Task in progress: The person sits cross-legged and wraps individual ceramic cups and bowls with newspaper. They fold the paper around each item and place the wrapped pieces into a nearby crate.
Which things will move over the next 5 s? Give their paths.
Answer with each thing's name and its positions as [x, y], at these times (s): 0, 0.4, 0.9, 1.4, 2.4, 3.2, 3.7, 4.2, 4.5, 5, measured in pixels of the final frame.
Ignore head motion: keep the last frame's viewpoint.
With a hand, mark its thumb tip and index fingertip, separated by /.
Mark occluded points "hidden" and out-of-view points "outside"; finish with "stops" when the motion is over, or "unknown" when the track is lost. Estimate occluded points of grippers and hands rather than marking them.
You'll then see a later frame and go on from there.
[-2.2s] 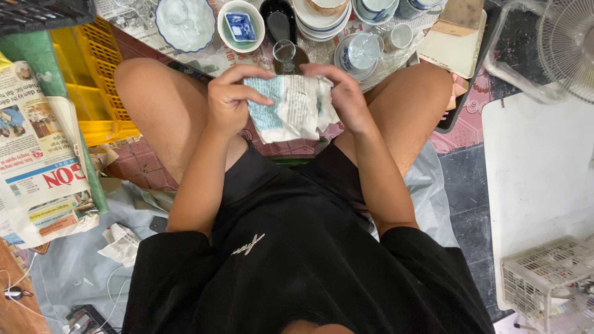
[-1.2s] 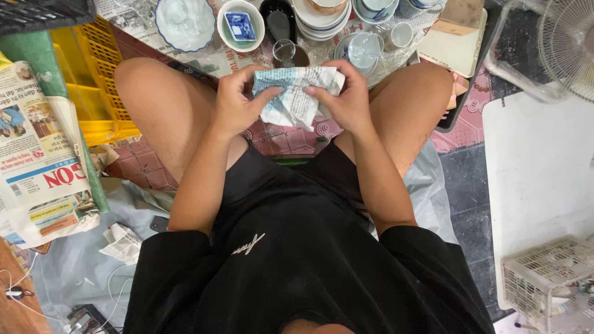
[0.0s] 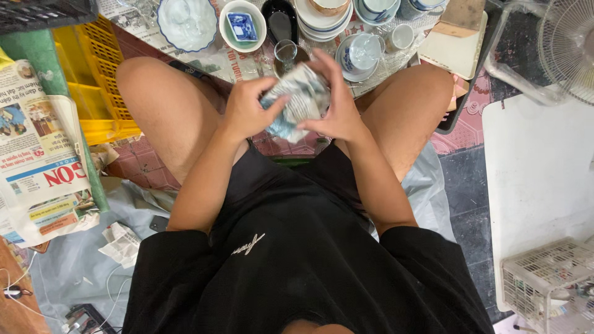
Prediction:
white and blue newspaper piece: [296, 102] [291, 80] [294, 82] [293, 105] [293, 104] [299, 103] [297, 82] [299, 86] [296, 104] [292, 106]
left hand: [288, 98]/[280, 94] [282, 86]/[281, 71] [283, 92]/[284, 75] [271, 102]/[276, 106] [285, 96]/[286, 82] [288, 105]/[288, 91] [277, 87]/[272, 54] [285, 97]/[281, 71] [278, 101]/[287, 91] [267, 108]/[284, 95]
right hand: [295, 125]/[312, 55] [307, 90]/[311, 73] [309, 91]/[314, 72] [320, 94]/[312, 95] [304, 97]/[305, 85] [313, 87]/[310, 82] [299, 117]/[313, 58] [309, 95]/[306, 80] [314, 104]/[303, 86] [302, 102]/[301, 84]

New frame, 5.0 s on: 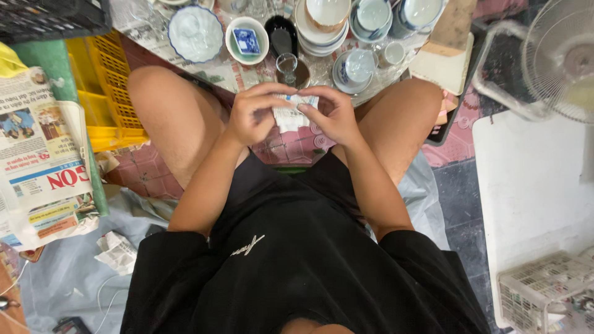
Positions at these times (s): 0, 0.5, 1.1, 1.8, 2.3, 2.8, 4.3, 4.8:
white and blue newspaper piece: [293, 111] [265, 117] outside hidden hidden hidden hidden hidden
left hand: [270, 112]/[287, 99] [243, 123]/[244, 104] outside outside outside [332, 15]/outside [307, 23]/outside outside
right hand: [302, 108]/[302, 91] [280, 116]/[278, 100] [211, 151]/[189, 112] [192, 145]/[169, 108] [217, 124]/[196, 90] [338, 58]/[335, 37] outside outside

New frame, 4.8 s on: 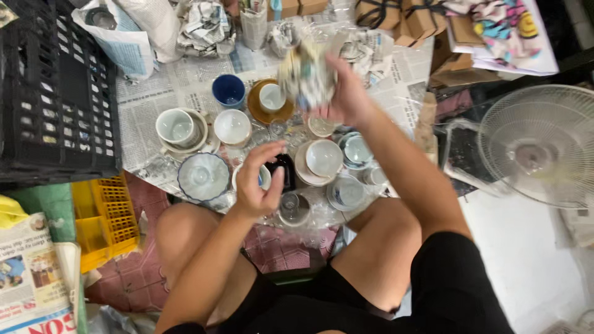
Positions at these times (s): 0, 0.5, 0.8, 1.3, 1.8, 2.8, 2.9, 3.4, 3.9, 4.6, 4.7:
yellowish printed newspaper piece: [307, 76] [317, 211] [323, 210] [328, 205] [324, 196] [303, 214] [301, 216] [303, 222] [304, 220] [311, 198] [314, 187]
small pale blue-green ceramic dish: hidden hidden hidden [325, 198] [310, 216] [220, 123] stops
left hand: [279, 167]/[275, 148] [314, 229]/[309, 218] [309, 221]/[305, 214] [301, 203]/[306, 188] [313, 219]/[302, 218] [204, 116]/[193, 114] [211, 116]/[199, 114] [211, 120]/[200, 115] [227, 128]/[206, 115] [245, 165]/[243, 151] [268, 200]/[270, 172]
right hand: [331, 58]/[303, 66] [321, 200]/[310, 194] [342, 200]/[324, 190] [355, 188]/[345, 186] [349, 199]/[341, 199] [337, 209]/[314, 205] [335, 211]/[312, 205] [334, 216]/[312, 207] [335, 215]/[311, 207] [347, 195]/[327, 190] [350, 191]/[332, 181]

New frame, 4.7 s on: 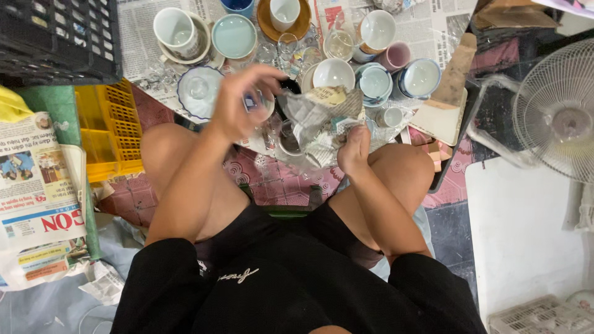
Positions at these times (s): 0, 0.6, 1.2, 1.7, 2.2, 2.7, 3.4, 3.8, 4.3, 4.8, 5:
yellowish printed newspaper piece: [322, 121] [329, 163] [283, 147] [300, 178] [323, 160] [302, 154] [303, 163] [299, 175] [303, 170] [292, 190] [294, 189]
left hand: [271, 108]/[276, 80] [304, 168]/[307, 154] [258, 140]/[259, 124] [288, 178]/[290, 155] [290, 178]/[292, 156] [283, 148]/[280, 138] [255, 155]/[268, 158] [292, 167]/[289, 156] [292, 158]/[292, 153] [299, 164]/[298, 155] [299, 163]/[296, 156]
right hand: [358, 128]/[342, 120] [310, 170]/[353, 141] [306, 166]/[320, 136] [319, 162]/[317, 152] [361, 140]/[355, 141] [338, 144]/[338, 135] [346, 146]/[339, 145] [313, 162]/[325, 142] [331, 145]/[328, 142] [311, 158]/[309, 154] [316, 154]/[313, 151]

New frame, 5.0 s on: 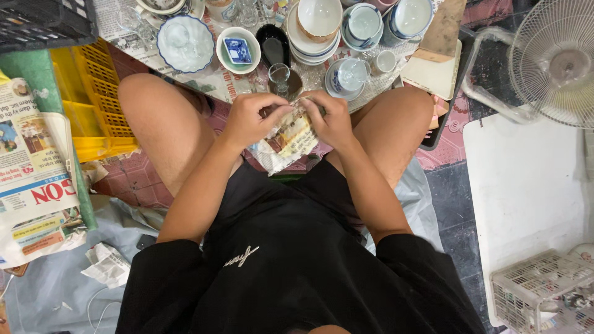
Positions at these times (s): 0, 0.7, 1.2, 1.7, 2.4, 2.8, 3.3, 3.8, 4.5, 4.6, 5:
yellowish printed newspaper piece: [286, 139] [298, 107] [289, 93] [297, 111] [298, 100] [288, 96] [291, 105] [294, 107] [301, 115] [296, 104] [293, 105]
left hand: [289, 109]/[286, 103] [288, 113]/[280, 111] [278, 99]/[276, 91] [265, 101]/[275, 103] [273, 88]/[275, 86] [276, 89]/[277, 84] [270, 97]/[275, 99] [283, 110]/[284, 97] [295, 120]/[295, 111] [292, 112]/[292, 101] [283, 104]/[286, 91]
right hand: [306, 101]/[302, 98] [306, 113]/[328, 65] [304, 98]/[304, 92] [314, 101]/[309, 98] [307, 100]/[318, 73] [301, 99]/[301, 89] [317, 105]/[301, 97] [302, 108]/[306, 84] [302, 105]/[303, 89] [301, 107]/[306, 83] [302, 103]/[302, 92]

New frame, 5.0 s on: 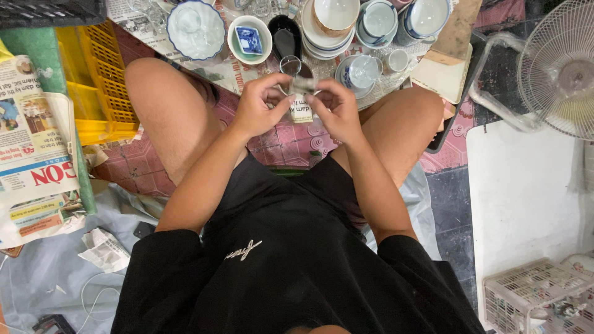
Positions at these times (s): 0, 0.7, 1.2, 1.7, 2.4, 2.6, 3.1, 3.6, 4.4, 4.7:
yellowish printed newspaper piece: [301, 100] [302, 94] [300, 104] [298, 107] [300, 102] [298, 100] [287, 99] outside hidden hidden
left hand: [291, 100]/[294, 86] [292, 93]/[293, 79] [297, 97]/[294, 91] [293, 97]/[293, 90] [283, 102]/[295, 102] [283, 105]/[293, 99] [283, 99]/[282, 90] outside unknown
right hand: [310, 99]/[311, 88] [304, 100]/[313, 76] [308, 96]/[306, 89] [303, 100]/[300, 89] [306, 105]/[301, 89] [304, 104]/[304, 87] [297, 97]/[296, 88] [249, 140]/[235, 112] [220, 134]/[203, 111] [250, 107]/[236, 86]

